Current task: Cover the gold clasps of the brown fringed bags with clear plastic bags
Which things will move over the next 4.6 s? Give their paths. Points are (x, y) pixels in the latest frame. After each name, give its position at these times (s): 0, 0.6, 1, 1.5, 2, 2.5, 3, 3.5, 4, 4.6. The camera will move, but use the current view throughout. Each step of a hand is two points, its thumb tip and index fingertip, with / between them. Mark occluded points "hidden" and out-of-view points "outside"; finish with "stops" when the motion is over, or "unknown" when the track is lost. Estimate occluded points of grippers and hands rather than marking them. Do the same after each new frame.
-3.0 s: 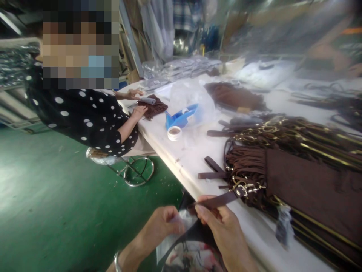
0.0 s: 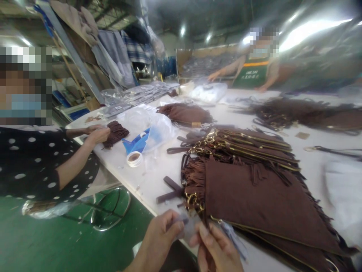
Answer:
brown wrist strap with gold clasp: (184, 225) (177, 222) (179, 220) (179, 224) (176, 224) (179, 227) (195, 220) (197, 251) (186, 254) (189, 245)
small clear plastic bag: (186, 230) (177, 228) (179, 225) (175, 237) (170, 239) (175, 237) (195, 226) (196, 256) (184, 257) (187, 249)
left hand: (183, 221)/(183, 230) (184, 221)/(183, 230) (185, 218)/(184, 229) (186, 220)/(184, 228) (183, 220)/(181, 227) (189, 222)/(187, 228) (203, 209)/(202, 221) (206, 208)/(203, 222) (188, 221)/(191, 224) (195, 222)/(191, 221)
right hand: (204, 224)/(195, 229) (203, 205)/(194, 202) (207, 205)/(194, 200) (214, 211)/(208, 213) (217, 232)/(206, 218) (214, 219)/(208, 204) (216, 219)/(205, 203) (209, 243)/(206, 235) (199, 232)/(199, 241) (199, 233)/(200, 231)

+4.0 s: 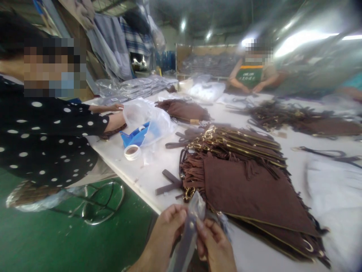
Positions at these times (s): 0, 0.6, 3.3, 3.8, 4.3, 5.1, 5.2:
brown wrist strap with gold clasp: (186, 239) (188, 231) hidden hidden (184, 237) (186, 233) (186, 232)
small clear plastic bag: (184, 242) (187, 235) hidden hidden (182, 242) (184, 236) (185, 236)
right hand: (198, 219)/(198, 228) (199, 220)/(198, 219) unknown

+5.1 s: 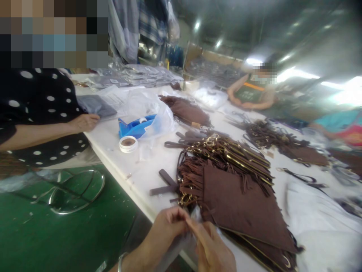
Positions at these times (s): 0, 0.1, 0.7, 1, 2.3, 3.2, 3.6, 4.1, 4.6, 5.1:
brown wrist strap with gold clasp: (180, 242) (180, 241) (184, 242) (184, 243) (186, 257) (190, 244) (186, 258) outside outside outside
small clear plastic bag: (178, 246) (178, 245) (182, 245) (183, 246) (185, 261) (190, 247) (186, 261) outside outside outside
left hand: (193, 226)/(191, 224) (192, 230)/(192, 225) (193, 221)/(189, 230) (192, 220)/(188, 229) (198, 230)/(196, 232) (193, 228)/(190, 230) (191, 225)/(188, 231) (198, 232)/(192, 227) (199, 231)/(194, 238) (209, 242)/(201, 250)
right hand: (203, 242)/(188, 218) (203, 240)/(189, 215) (202, 231)/(198, 209) (202, 232)/(206, 213) (208, 239)/(199, 218) (204, 236)/(198, 220) (204, 234)/(197, 223) (208, 239)/(198, 226) (211, 241)/(199, 235) (206, 241)/(199, 227)

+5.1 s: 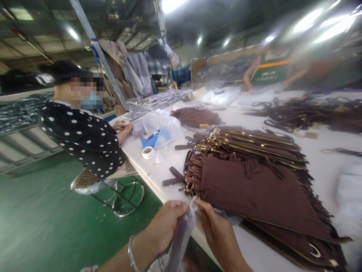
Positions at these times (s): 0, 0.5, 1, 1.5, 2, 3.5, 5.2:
brown wrist strap with gold clasp: (181, 240) (182, 240) (184, 239) (176, 237) (169, 232) hidden hidden
small clear plastic bag: (180, 242) (181, 243) (183, 242) (175, 240) (166, 236) hidden hidden
left hand: (193, 206)/(192, 216) (197, 214)/(193, 218) (192, 204)/(195, 213) (194, 204)/(194, 208) (194, 209)/(197, 216) (122, 132)/(136, 136) unknown
right hand: (203, 215)/(195, 203) (204, 217)/(194, 204) (205, 217)/(194, 199) (208, 228)/(205, 213) (195, 206)/(193, 214) unknown

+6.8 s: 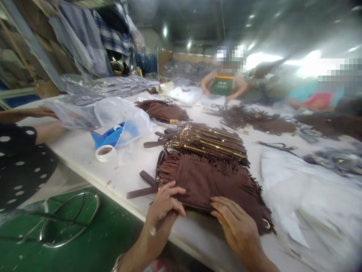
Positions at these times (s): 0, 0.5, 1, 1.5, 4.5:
left hand: (178, 207)/(184, 215) (165, 204)/(167, 193) (165, 195)/(167, 194) (157, 190)/(164, 189) unknown
right hand: (217, 213)/(211, 205) (216, 212)/(213, 207) (217, 210)/(213, 205) (221, 208)/(217, 201) outside

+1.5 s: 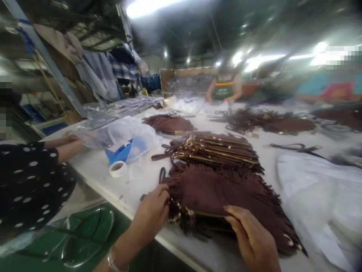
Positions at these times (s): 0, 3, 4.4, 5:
brown fringed bag: (223, 196) (227, 203) stops
right hand: (231, 223)/(227, 215) outside outside outside

